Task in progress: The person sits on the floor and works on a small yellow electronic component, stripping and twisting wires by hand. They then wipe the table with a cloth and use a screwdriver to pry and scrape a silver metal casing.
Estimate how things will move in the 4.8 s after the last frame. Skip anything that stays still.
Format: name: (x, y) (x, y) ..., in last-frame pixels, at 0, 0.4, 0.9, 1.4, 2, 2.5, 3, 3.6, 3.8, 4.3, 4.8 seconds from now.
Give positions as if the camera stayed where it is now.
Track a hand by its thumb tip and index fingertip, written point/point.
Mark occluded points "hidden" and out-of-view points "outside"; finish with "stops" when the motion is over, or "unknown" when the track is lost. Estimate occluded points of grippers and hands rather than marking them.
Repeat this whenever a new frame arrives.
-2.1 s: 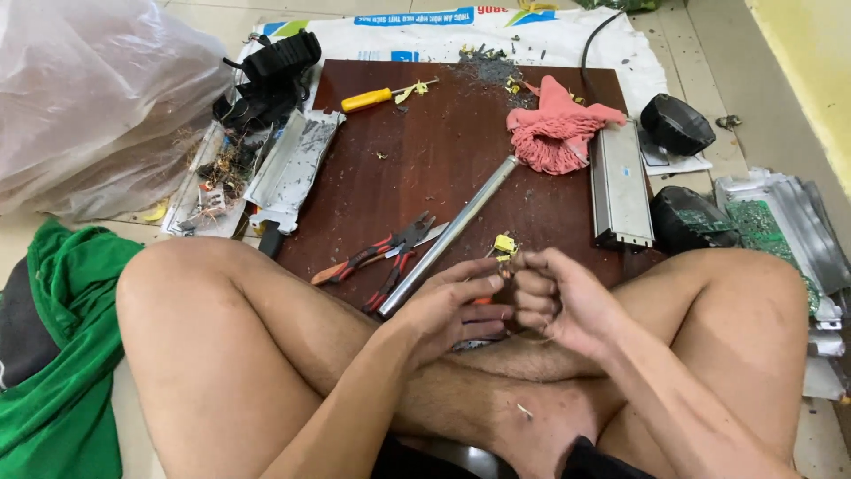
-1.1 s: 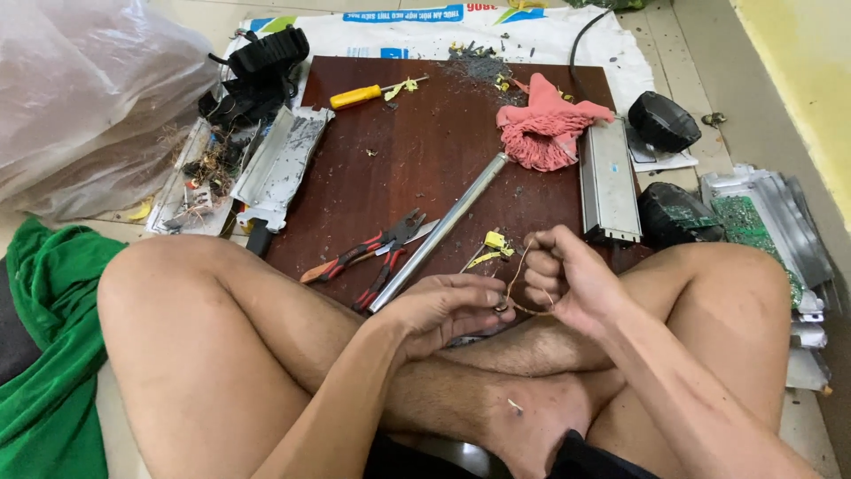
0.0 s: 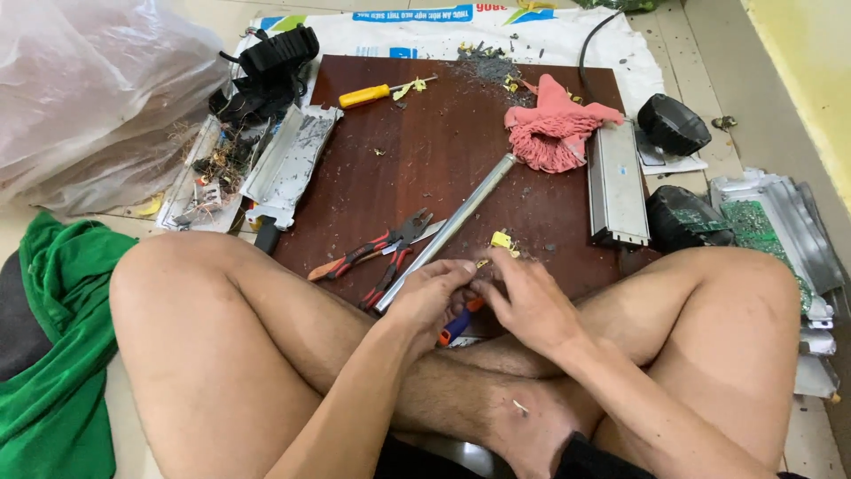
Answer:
small dark ferrite ring core: (473, 270) (471, 272) (468, 274) (463, 281) (476, 289) (488, 280) (493, 286) hidden hidden hidden hidden
thin copper wire: (483, 263) (484, 268) (507, 255) (524, 243) (490, 282) (493, 280) (517, 265) (500, 226) (509, 228) (540, 229) (546, 241)
left hand: (474, 268)/(473, 269) (473, 261)/(473, 266) (466, 263)/(466, 266) (467, 276)/(471, 273) (472, 286)/(472, 277) (489, 281)/(479, 278) (488, 282)/(482, 281) (515, 304)/(496, 257) (522, 289)/(518, 267) (456, 252)/(465, 245) (454, 261)/(449, 258)
right hand: (483, 288)/(478, 258) (502, 273)/(498, 274) (532, 248)/(524, 252) (556, 234)/(549, 238) (550, 265)/(560, 229) (504, 283)/(493, 286) (545, 245)/(521, 243) (533, 232)/(509, 229) (525, 220)/(500, 215) (582, 225)/(561, 223) (594, 235)/(573, 233)

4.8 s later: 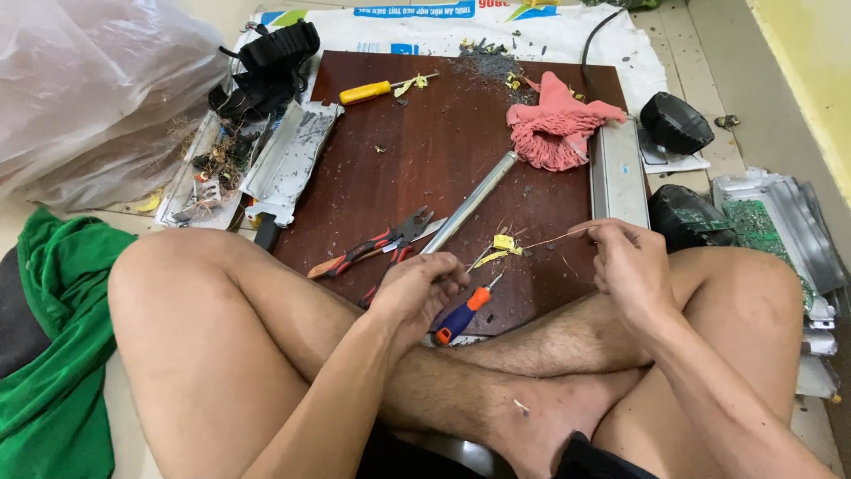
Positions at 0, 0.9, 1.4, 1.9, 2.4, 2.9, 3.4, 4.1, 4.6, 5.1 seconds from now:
small dark ferrite ring core: hidden hidden (470, 263) (456, 263) (452, 263) (449, 262) (476, 263) (484, 271) (491, 288) (477, 279)
thin copper wire: (548, 241) (565, 262) (490, 249) (483, 258) (506, 240) (505, 252) (525, 239) (503, 259) (506, 266) (520, 257)
left hand: (454, 261)/(449, 258) (459, 257)/(459, 263) (468, 255)/(463, 261) (455, 249)/(454, 256) (474, 265)/(478, 269) (442, 244)/(440, 259) (468, 261)/(466, 271) (478, 270)/(472, 264) (491, 287)/(486, 278) (490, 302)/(493, 295)
right hand: (596, 235)/(575, 233) (468, 280)/(470, 265) (492, 258)/(488, 254) (506, 258)/(501, 252) (526, 249)/(520, 244) (539, 254)/(535, 249) (475, 285)/(474, 264) (510, 269)/(505, 266) (527, 250)/(522, 249) (552, 241)/(543, 241)

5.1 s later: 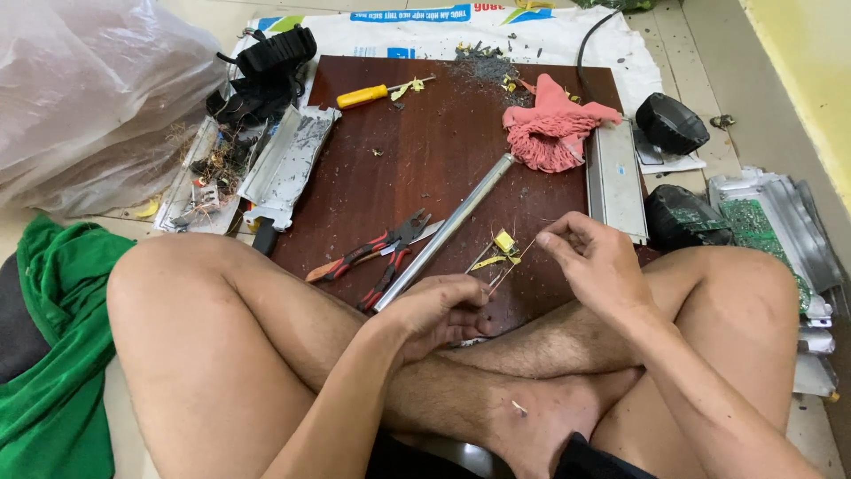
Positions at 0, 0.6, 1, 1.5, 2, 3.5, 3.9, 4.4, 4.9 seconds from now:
small dark ferrite ring core: (476, 279) (460, 268) (471, 277) (486, 290) (489, 288) (487, 284) (480, 286) (490, 298) (500, 310)
thin copper wire: (519, 257) (542, 248) (495, 230) (493, 266) (500, 276) (491, 283) (498, 275) (504, 271) (525, 278)
left hand: (489, 302)/(492, 295) (459, 269)/(468, 265) (465, 271)/(464, 268) (481, 293)/(485, 283) (488, 287)/(489, 291) (478, 279)/(473, 276) (479, 285)/(470, 274) (477, 274)/(466, 269) (503, 321)/(503, 305)
right hand: (550, 241)/(542, 241) (567, 247)/(564, 235) (475, 288)/(469, 269) (505, 268)/(499, 263) (505, 267)/(498, 264) (499, 294)/(500, 288) (510, 267)/(521, 272) (522, 257)/(528, 264) (545, 241)/(549, 248)

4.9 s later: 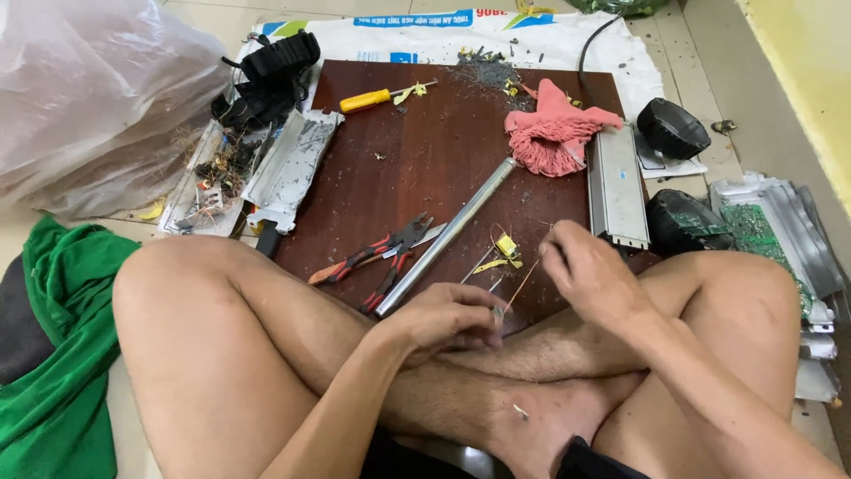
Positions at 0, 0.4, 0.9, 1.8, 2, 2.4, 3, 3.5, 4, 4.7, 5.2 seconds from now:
small dark ferrite ring core: (499, 313) (444, 257) (466, 265) (492, 282) (488, 280) (478, 275) (465, 269) hidden hidden hidden (460, 276)
thin copper wire: (524, 281) (497, 261) (478, 267) (499, 272) (489, 267) (509, 253) (530, 254) (479, 275) (496, 266) (563, 247) (551, 243)
left hand: (502, 324)/(501, 308) (438, 250)/(433, 252) (460, 260)/(459, 253) (489, 290)/(486, 281) (473, 276)/(471, 267) (480, 273)/(474, 267) (465, 266)/(459, 265) (471, 274)/(474, 273) (470, 268)/(468, 265) (446, 258)/(450, 254) (449, 281)/(463, 255)
right hand: (544, 244)/(547, 250) (554, 257)/(559, 260) (469, 285)/(471, 262) (499, 274)/(492, 267) (506, 271)/(499, 265) (534, 247)/(526, 241) (566, 254)/(565, 248) (473, 294)/(472, 262) (496, 266)/(486, 259) (578, 224)/(578, 211) (492, 275)/(487, 268)

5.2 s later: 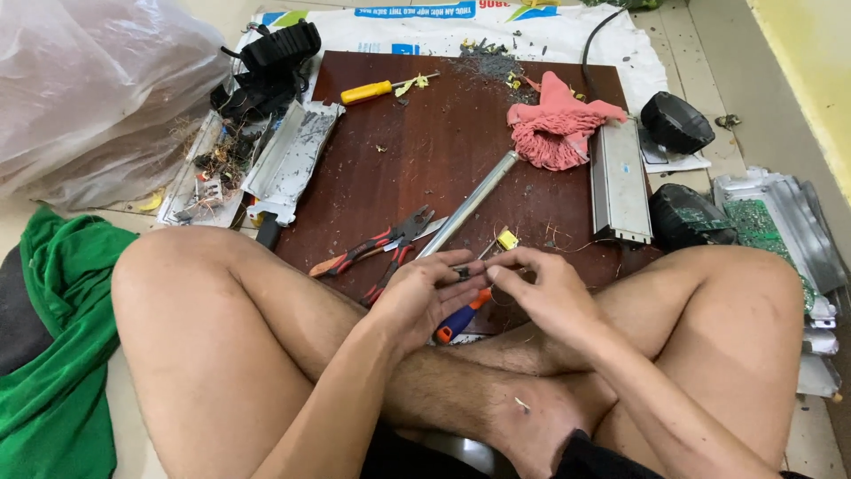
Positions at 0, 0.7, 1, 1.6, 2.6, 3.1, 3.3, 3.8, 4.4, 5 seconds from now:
thin copper wire: (555, 239) (544, 262) (578, 193) (435, 265) hidden hidden hidden hidden hidden hidden
small yellow transformer piece: (507, 239) (507, 239) (507, 239) (507, 239) (507, 239) (544, 216) (546, 211) (537, 219) hidden hidden
silver metal tube: (449, 229) (449, 229) (449, 229) (449, 229) (449, 229) (449, 210) (435, 200) (435, 210) (469, 208) (369, 159)
orange and blue screwdriver: (467, 311) (467, 311) (467, 311) (467, 311) (467, 311) (467, 311) (467, 311) (473, 291) (448, 232) (371, 181)
long dark blue screwdriver: (485, 251) (485, 251) (485, 251) (485, 251) (485, 251) (485, 251) (485, 251) (468, 274) (459, 212) (380, 147)
red and black pliers: (388, 245) (388, 245) (388, 245) (388, 245) (388, 245) (386, 226) (387, 211) (388, 179) stops
wooden-handled knife: (412, 234) (412, 234) (412, 234) (412, 234) (412, 234) (347, 245) (336, 242) (347, 244) stops
pink cloth: (560, 124) (560, 124) (560, 124) (560, 124) (560, 124) (560, 124) (560, 124) (560, 124) (560, 124) (547, 201)
left hand: (452, 277)/(466, 251) (466, 287)/(473, 277) (470, 287)/(478, 277) (438, 237)/(441, 246) (270, 188)/(267, 179) (420, 259)/(408, 234) (405, 246)/(388, 219) (458, 323)/(443, 286) (429, 254)/(420, 237) (372, 216)/(351, 207)
right hand: (495, 272)/(490, 265) (564, 284)/(563, 248) (601, 200)/(586, 203) (429, 284)/(434, 261) (525, 248)/(536, 229) (545, 228)/(548, 223) (541, 235)/(552, 227) (536, 242)/(534, 233) (526, 197)/(527, 192) (575, 164)/(571, 161)

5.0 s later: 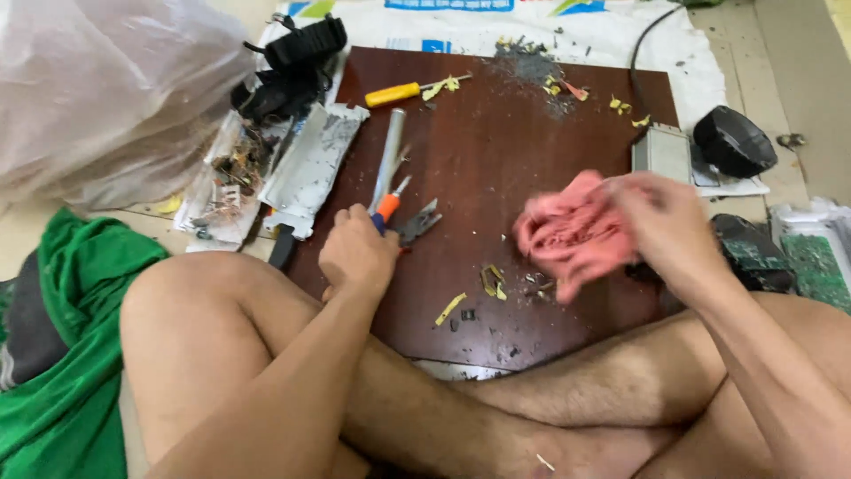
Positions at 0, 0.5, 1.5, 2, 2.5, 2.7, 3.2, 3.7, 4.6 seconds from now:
silver metal tube: (384, 180) (359, 182) (316, 195) stops
orange and blue screwdriver: (384, 210) (372, 219) (348, 217) (348, 217) (348, 217) (348, 217) (348, 217) (348, 217) hidden
long dark blue screwdriver: (396, 166) (328, 184) hidden hidden hidden hidden hidden hidden hidden
red and black pliers: (412, 228) (412, 228) (380, 232) (382, 236) (396, 243) stops
pink cloth: (578, 232) (517, 388) (433, 327) (498, 181) (590, 157) (572, 171) (553, 164) (535, 99) (453, 160)
open silver metal casing: (312, 165) (312, 165) (312, 165) (312, 165) (312, 165) (312, 165) (312, 165) (312, 165) (416, 82)
left hand: (387, 236)/(365, 225) (382, 230)/(339, 193) (388, 245)/(368, 227) (397, 249)/(385, 238) (427, 274)/(420, 267) (421, 275)/(415, 269) (440, 290)/(437, 287) (426, 267)/(420, 262) (396, 131)/(414, 115)
right hand: (614, 195)/(609, 189) (503, 335)/(545, 269) (434, 362)/(417, 336) (530, 202)/(523, 177) (609, 184)/(616, 137) (586, 183)/(594, 166) (557, 173)/(575, 147) (523, 118)/(537, 93) (526, 197)/(509, 214)

